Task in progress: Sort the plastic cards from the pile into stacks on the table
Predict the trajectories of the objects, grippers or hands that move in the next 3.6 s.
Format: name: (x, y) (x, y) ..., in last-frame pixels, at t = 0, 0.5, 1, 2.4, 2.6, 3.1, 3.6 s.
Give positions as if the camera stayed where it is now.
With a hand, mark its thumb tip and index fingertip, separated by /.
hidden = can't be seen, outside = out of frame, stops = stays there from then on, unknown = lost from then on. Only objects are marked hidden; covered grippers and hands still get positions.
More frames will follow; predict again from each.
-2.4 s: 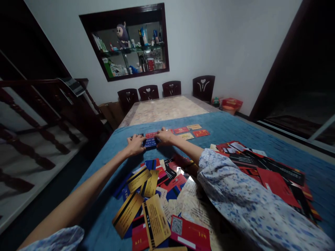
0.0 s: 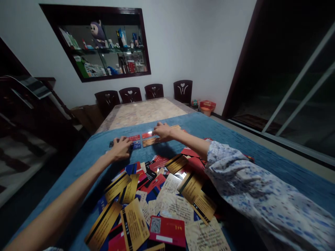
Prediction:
gold card with black stripe: (176, 163) (176, 163) (176, 163) (181, 160) (180, 159) (175, 154) (175, 152)
left hand: (128, 152)/(134, 146) (146, 152)/(154, 144) (172, 155)/(177, 150) (178, 165)/(173, 166) (176, 165)/(171, 167) (168, 153)/(171, 156) (167, 152)/(167, 156)
right hand: (156, 142)/(153, 137) (180, 139)/(176, 135) (196, 144)/(190, 143) (184, 164)/(180, 158) (184, 163)/(180, 159) (182, 152)/(181, 154) (182, 152)/(181, 154)

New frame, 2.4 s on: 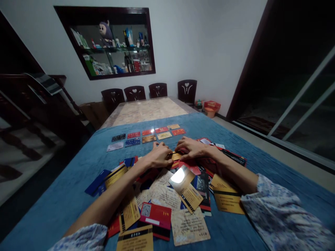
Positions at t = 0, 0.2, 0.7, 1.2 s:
gold card with black stripe: (176, 157) (175, 156) (171, 151) (171, 149)
left hand: (172, 161)/(168, 161) (170, 160)/(166, 162) (164, 150)/(167, 153) (164, 149)/(164, 152)
right hand: (178, 161)/(176, 155) (178, 160)/(176, 156) (177, 149)/(177, 152) (178, 149)/(177, 151)

